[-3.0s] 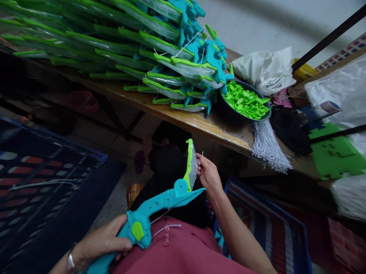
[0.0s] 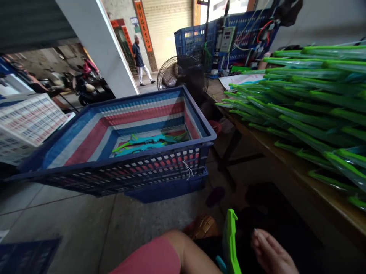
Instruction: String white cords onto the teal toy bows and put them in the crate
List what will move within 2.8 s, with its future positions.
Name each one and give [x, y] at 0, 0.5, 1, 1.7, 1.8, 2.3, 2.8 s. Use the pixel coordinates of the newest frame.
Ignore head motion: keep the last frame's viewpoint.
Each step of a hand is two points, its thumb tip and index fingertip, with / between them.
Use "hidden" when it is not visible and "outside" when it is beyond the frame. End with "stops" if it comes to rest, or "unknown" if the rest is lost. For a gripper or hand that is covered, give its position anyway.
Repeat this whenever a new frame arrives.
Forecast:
teal toy bow with green tips: hidden outside outside outside outside [259, 245] [247, 233]
white cord: hidden hidden [268, 260] [269, 263] [268, 260] [258, 246] [247, 235]
right hand: [256, 231]/[254, 233] [265, 247]/[259, 254] [275, 263]/[268, 269] [281, 265]/outside [282, 267]/[272, 273] [271, 254]/[263, 251] [257, 243]/[253, 243]

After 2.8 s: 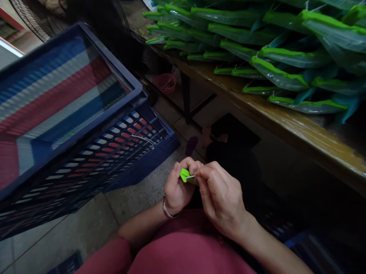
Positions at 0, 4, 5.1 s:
teal toy bow with green tips: [188, 177] hidden [203, 161]

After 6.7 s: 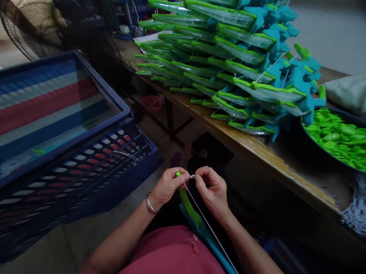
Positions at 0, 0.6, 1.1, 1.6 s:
teal toy bow with green tips: [206, 236] [210, 240] [211, 243] [183, 199]
white cord: [205, 219] [210, 224] [212, 225] [198, 198]
left hand: [190, 175]/[190, 180] [190, 175]/[188, 181] [192, 178]/[188, 183] [188, 183]/[191, 186]
right hand: [197, 175]/[196, 179] [198, 180]/[197, 183] [212, 188]/[211, 190] [209, 190]/[204, 192]

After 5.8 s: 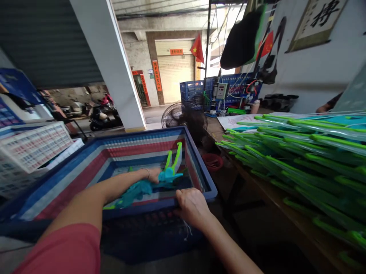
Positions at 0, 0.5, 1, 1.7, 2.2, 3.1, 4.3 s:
teal toy bow with green tips: [146, 185] [163, 156] hidden hidden outside outside outside
teal toy bow with green tips: [154, 181] [178, 156] outside hidden outside stops
left hand: [166, 184]/[164, 181] [172, 168]/[180, 163] unknown
right hand: [174, 211]/[179, 201] [175, 253]/[165, 230] unknown

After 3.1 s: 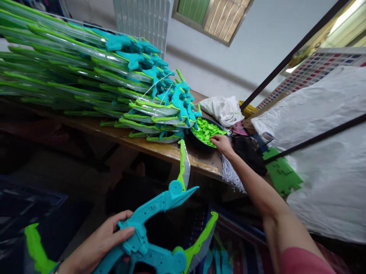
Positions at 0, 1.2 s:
teal toy bow with green tips: [134, 236] [77, 234]
left hand: [135, 227]/[139, 221] [79, 236]/[82, 214]

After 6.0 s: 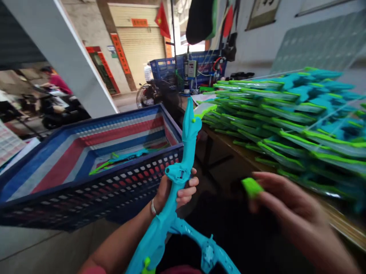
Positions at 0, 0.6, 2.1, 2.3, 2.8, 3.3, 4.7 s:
teal toy bow with green tips: [178, 175] [196, 186] [202, 188] [202, 188] [204, 187] [204, 182] hidden
small green plastic cap: [251, 186] [203, 188] [211, 192] [211, 191] [214, 190] [204, 185] hidden
left hand: [184, 171]/[195, 173] [202, 181]/[207, 188] [207, 185]/[213, 190] [207, 184]/[212, 191] [206, 174]/[215, 187] [205, 175]/[205, 170] unknown
right hand: [248, 193]/[241, 181] [208, 188]/[206, 185] [213, 197]/[214, 188] [213, 198]/[214, 189] [217, 196]/[213, 186] [206, 191]/[221, 205] outside

